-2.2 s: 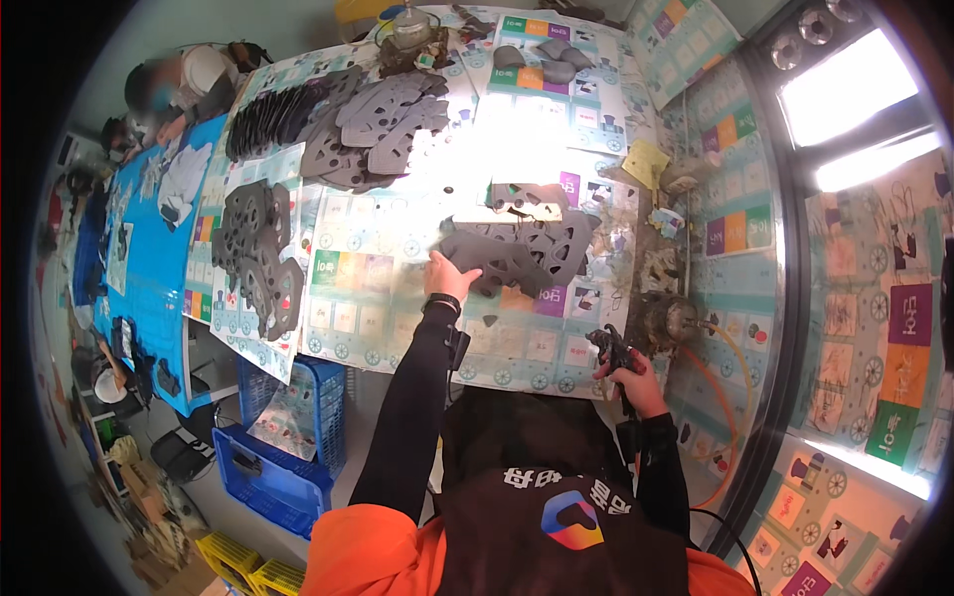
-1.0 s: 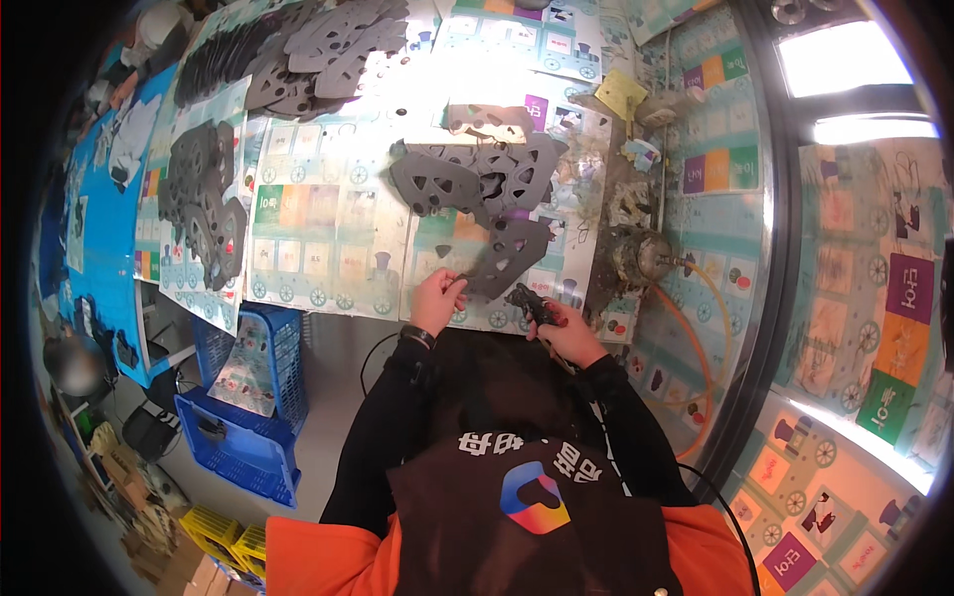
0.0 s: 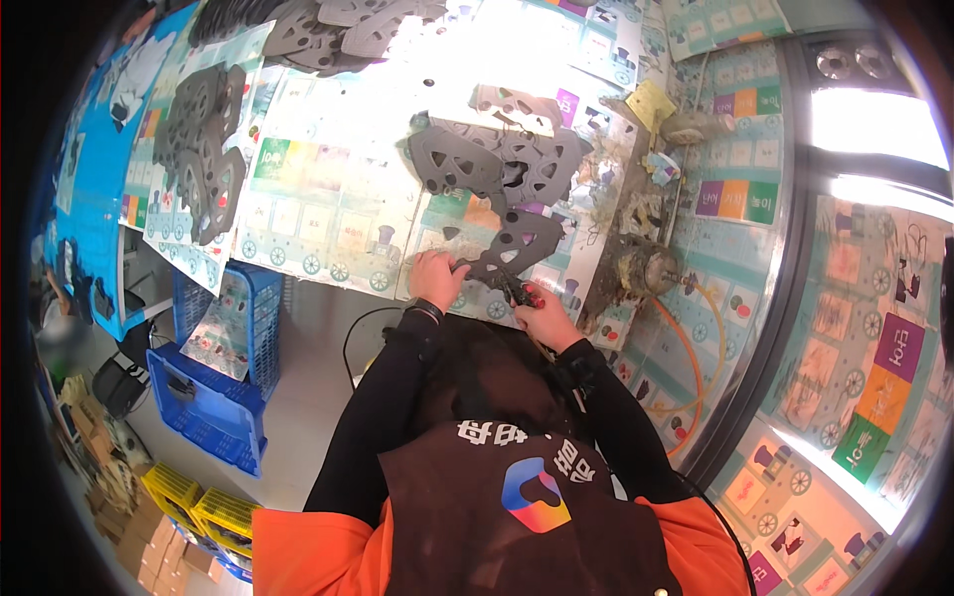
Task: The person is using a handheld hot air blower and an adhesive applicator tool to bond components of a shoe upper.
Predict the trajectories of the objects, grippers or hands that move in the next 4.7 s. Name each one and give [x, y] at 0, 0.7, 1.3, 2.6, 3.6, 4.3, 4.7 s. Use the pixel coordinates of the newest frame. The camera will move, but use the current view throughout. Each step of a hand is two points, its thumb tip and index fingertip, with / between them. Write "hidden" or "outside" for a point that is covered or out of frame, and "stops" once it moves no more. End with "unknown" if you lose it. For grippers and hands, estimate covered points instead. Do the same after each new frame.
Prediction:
black adhesive spray gun: [519, 292] [529, 285] [552, 275] [567, 259] [555, 268] [536, 272] [539, 280]
right hand: [515, 310]/[511, 299] [527, 307]/[524, 298] [548, 294]/[547, 287] [560, 282]/[558, 272] [552, 290]/[551, 283] [534, 296]/[532, 289] [537, 305]/[534, 298]

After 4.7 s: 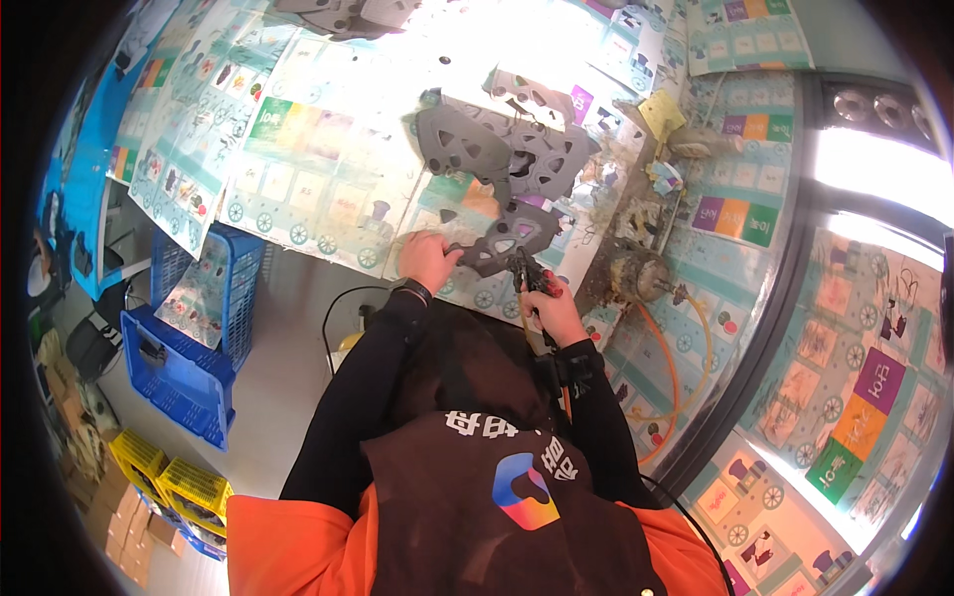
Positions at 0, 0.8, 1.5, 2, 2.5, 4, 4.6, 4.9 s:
black adhesive spray gun: [532, 274] [546, 282] [571, 268] [582, 279] [587, 290] [505, 289] [522, 283] [534, 279]
gray perforated shoe upper piece: [511, 237] [504, 239] [179, 109] stops
gray perforated shoe upper piece: [464, 143] [464, 143] [464, 143] [471, 146] [506, 216] [501, 245] stops
left hand: [458, 252]/[442, 256] [459, 259]/[452, 261] [235, 146]/[213, 148] [504, 193]/[511, 186] [461, 232]/[452, 235] [452, 261]/[434, 263] stops
right hand: [528, 299]/[525, 291] [531, 298]/[530, 277] [564, 292]/[564, 275] [573, 306]/[572, 286] [580, 313]/[579, 294] [505, 308]/[499, 297] [520, 303]/[516, 293] [531, 301]/[529, 294]

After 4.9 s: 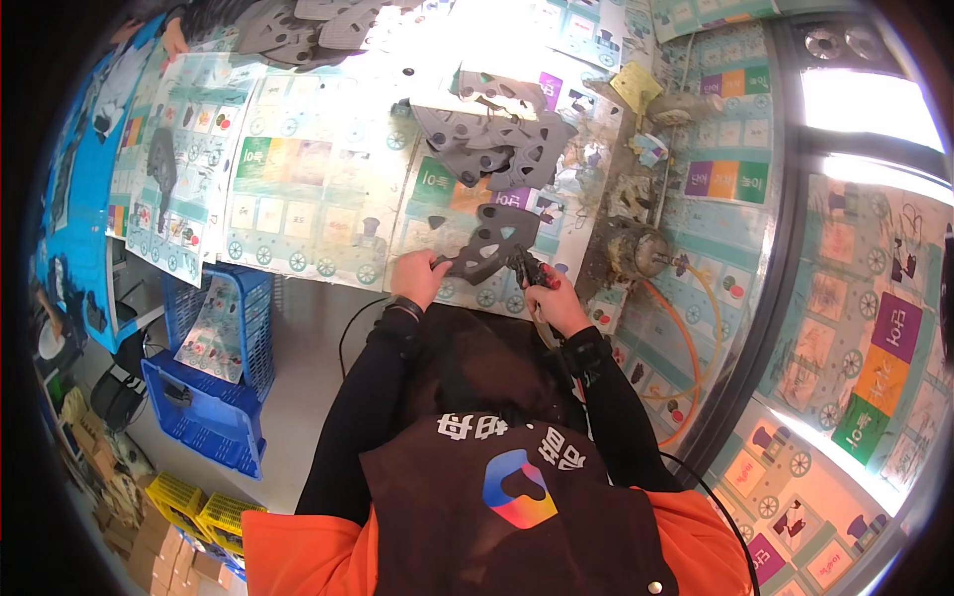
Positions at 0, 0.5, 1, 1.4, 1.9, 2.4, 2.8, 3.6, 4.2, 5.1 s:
black adhesive spray gun: [531, 271] [548, 256] [554, 247] [541, 248] [536, 257] [524, 262] [518, 269] [507, 276] [566, 258] [583, 276]
gray perforated shoe upper piece: [495, 241] [495, 242] [495, 242] [495, 241] [495, 240] [494, 240] [495, 241] [496, 242] [351, 177] [188, 133]
left hand: [449, 265]/[430, 270] [450, 264]/[430, 269] [449, 264]/[429, 269] [449, 264]/[429, 270] [449, 264]/[430, 268] [450, 264]/[430, 270] [450, 263]/[430, 269] [450, 264]/[432, 270] [285, 227]/[286, 228] [439, 103]/[431, 107]
right hand: [531, 293]/[528, 286] [546, 279]/[542, 272] [548, 270]/[547, 263] [537, 270]/[536, 261] [538, 281]/[535, 273] [525, 284]/[522, 276] [521, 292]/[516, 284] [510, 296]/[505, 289] [571, 282]/[559, 264] [577, 294]/[570, 260]

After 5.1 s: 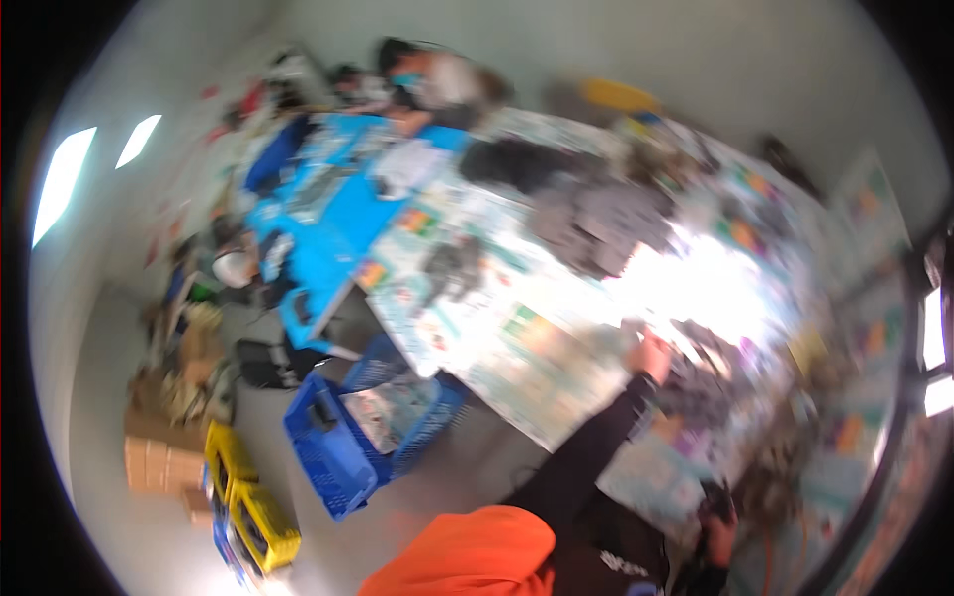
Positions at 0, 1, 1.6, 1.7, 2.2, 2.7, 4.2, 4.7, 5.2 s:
black adhesive spray gun: [717, 502] [700, 500] [682, 500] [675, 499] [663, 493] [660, 491] [699, 480] [707, 475] [705, 473]
gray perforated shoe upper piece: [689, 372] [664, 447] [670, 456] stops
left hand: [662, 340]/[656, 341] [626, 465]/[608, 449] [626, 466]/[622, 464] [628, 462]/[622, 457] [624, 464]/[611, 457] stops
right hand: [707, 514]/[713, 488] [692, 519]/[691, 505] [675, 520]/[675, 506] [669, 516]/[669, 504] [657, 509]/[655, 498] [653, 504]/[652, 495] [690, 496]/[690, 491] [697, 492]/[699, 485] [694, 488]/[696, 480]

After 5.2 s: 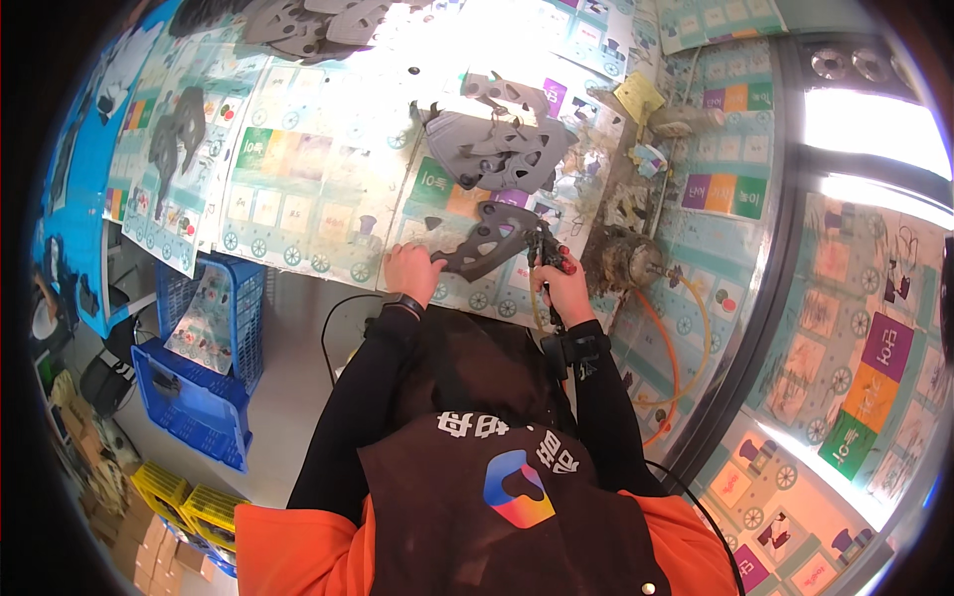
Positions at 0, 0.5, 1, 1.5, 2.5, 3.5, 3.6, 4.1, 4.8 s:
black adhesive spray gun: [547, 250] [538, 251] [540, 259] [519, 266] [504, 277] [561, 265] [560, 260] [575, 279] [565, 286]
gray perforated shoe upper piece: [492, 238] [492, 238] [493, 239] [493, 238] [493, 238] [181, 195] stops
gray perforated shoe upper piece: hidden hidden hidden hidden hidden [481, 147] [481, 147] [471, 133] [485, 240]
left hand: [442, 264]/[424, 262] [443, 262]/[425, 262] [443, 262]/[424, 263] [443, 263]/[426, 262] [444, 262]/[427, 262] [276, 190]/[251, 192] [430, 182]/[403, 173] [432, 133]/[417, 135] [446, 270]/[420, 251]
right hand: [539, 271]/[539, 262] [532, 272]/[532, 264] [537, 284]/[535, 276] [519, 287]/[516, 279] [506, 299]/[500, 290] [558, 288]/[552, 271] [560, 289]/[553, 273] [571, 304]/[566, 285] [561, 306]/[554, 289]

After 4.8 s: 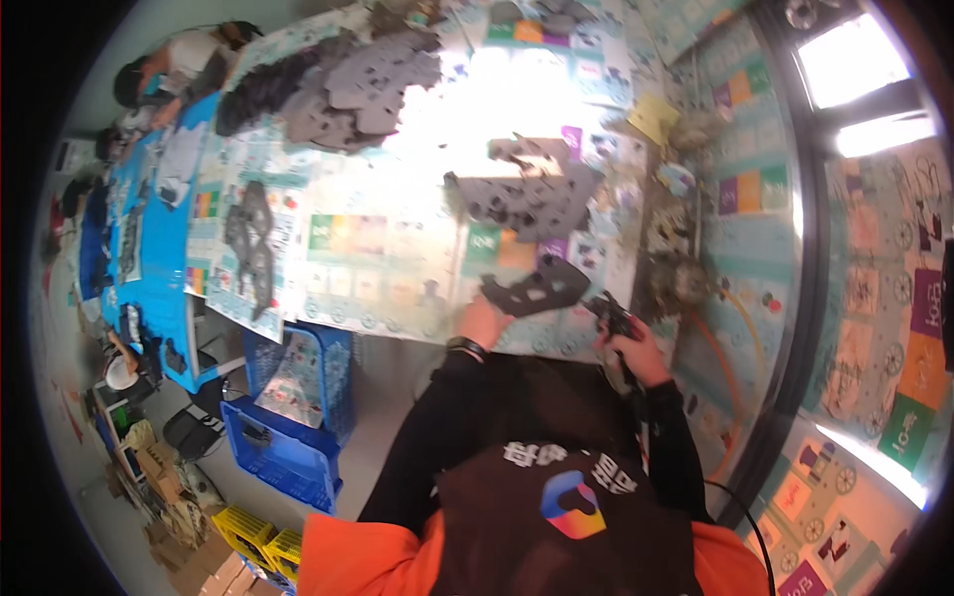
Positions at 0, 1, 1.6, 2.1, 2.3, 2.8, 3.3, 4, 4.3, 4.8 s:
black adhesive spray gun: [616, 319] [563, 325] [560, 325] [572, 320] [580, 316] [594, 306] [607, 295] [599, 291] [596, 294] [596, 304]
right hand: [613, 339]/[605, 323] [566, 346]/[560, 325] [560, 341]/[553, 322] [573, 337]/[567, 324] [580, 335]/[576, 327] [594, 326]/[590, 318] [605, 316]/[602, 309] [595, 313]/[594, 305] [593, 316]/[592, 308] [594, 325]/[591, 317]

